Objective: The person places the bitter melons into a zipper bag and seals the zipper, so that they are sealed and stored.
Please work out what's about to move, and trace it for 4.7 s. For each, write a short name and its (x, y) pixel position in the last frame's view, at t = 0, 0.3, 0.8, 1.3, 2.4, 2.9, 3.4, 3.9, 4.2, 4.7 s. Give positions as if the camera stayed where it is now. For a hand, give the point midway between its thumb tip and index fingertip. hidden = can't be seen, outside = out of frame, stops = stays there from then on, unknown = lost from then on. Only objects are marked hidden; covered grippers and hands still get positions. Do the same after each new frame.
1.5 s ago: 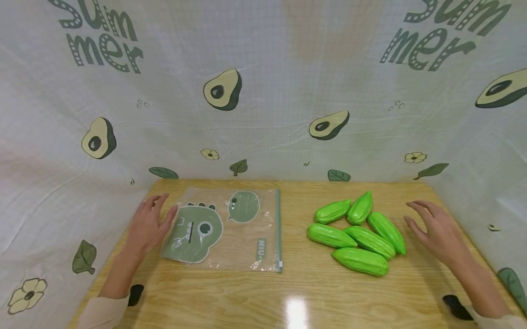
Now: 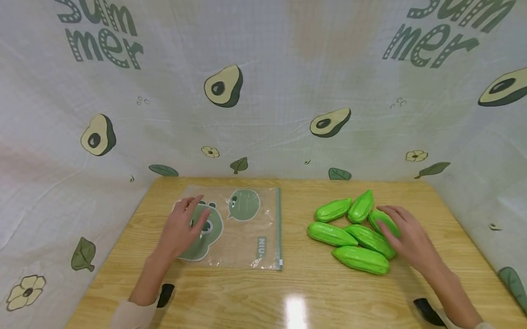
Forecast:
left hand: (204, 206) (214, 206) (228, 208) (240, 209) (267, 221) (275, 224) (281, 234) (281, 236) (277, 237) (274, 239)
right hand: (383, 219) (376, 220) (362, 221) (351, 223) (318, 230) (311, 230) (304, 231) (301, 233) (299, 232) (295, 230)

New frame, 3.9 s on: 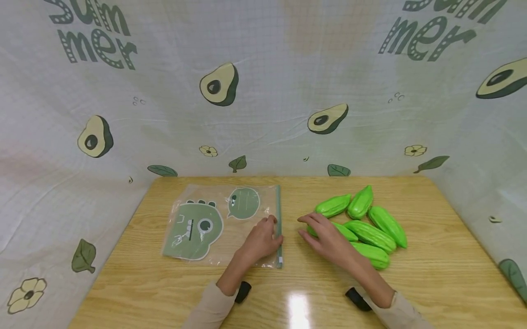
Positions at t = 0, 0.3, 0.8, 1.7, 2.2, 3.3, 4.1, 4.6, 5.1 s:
left hand: (281, 233) (278, 234) (274, 236) (272, 239) (273, 238) (264, 229) (265, 230) (269, 231) (270, 231)
right hand: (301, 229) (299, 229) (295, 227) (285, 228) (282, 230) (283, 232) (281, 233) (284, 231) (293, 229)

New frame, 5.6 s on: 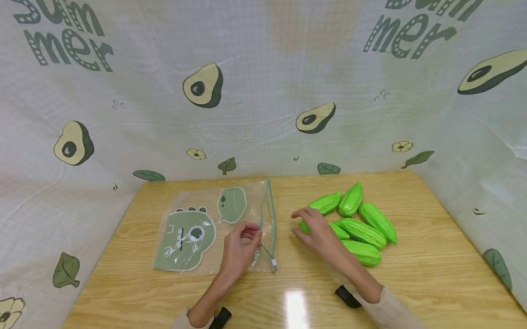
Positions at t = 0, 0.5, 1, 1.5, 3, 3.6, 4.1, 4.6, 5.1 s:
green bitter melon: (325, 230) (325, 230) (325, 230) (323, 229) (319, 228) (311, 223) (301, 220) (291, 220) (286, 221)
right hand: (294, 227) (306, 226) (318, 230) (324, 233) (325, 231) (316, 227) (306, 224) (296, 223) (289, 223)

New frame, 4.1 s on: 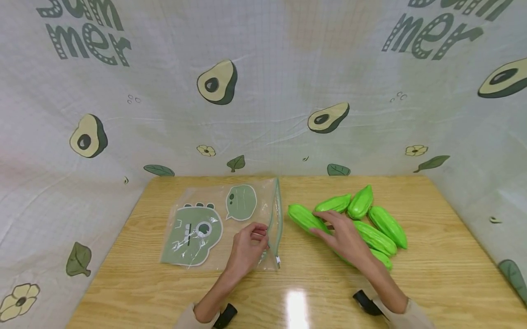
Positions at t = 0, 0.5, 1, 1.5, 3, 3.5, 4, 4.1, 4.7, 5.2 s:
green bitter melon: (310, 221) (299, 220) (294, 221) (291, 220) (277, 218) (274, 218) (269, 219) (268, 219) (265, 218) (262, 217)
right hand: (315, 225) (305, 223) (297, 224) (292, 223) (281, 221) (279, 221) (278, 221) stops

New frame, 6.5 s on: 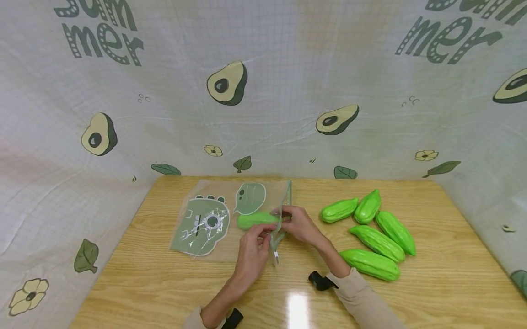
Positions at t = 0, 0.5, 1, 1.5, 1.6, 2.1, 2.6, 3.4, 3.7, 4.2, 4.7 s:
green bitter melon: (259, 222) (256, 224) (253, 224) stops
right hand: (275, 222) (274, 223) (272, 223) (271, 225) (271, 225) (274, 224) (282, 221) (299, 221) (307, 224) (317, 229) (328, 236)

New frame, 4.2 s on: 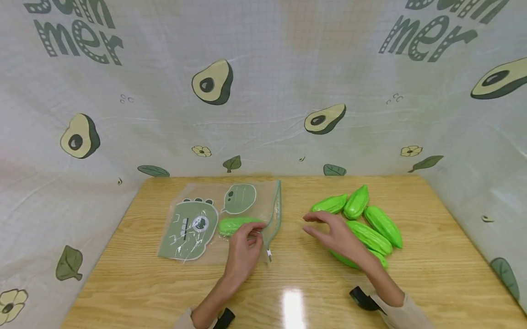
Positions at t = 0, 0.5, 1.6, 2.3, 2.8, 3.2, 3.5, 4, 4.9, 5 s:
green bitter melon: (357, 259) (357, 259) (355, 256) (355, 256) (352, 257) (348, 256) (342, 248) (333, 240) (317, 228) (316, 226)
right hand: (307, 226) (317, 232) (333, 254) (334, 255) (334, 250) (332, 242) (330, 232) (329, 222) (320, 210) (320, 208)

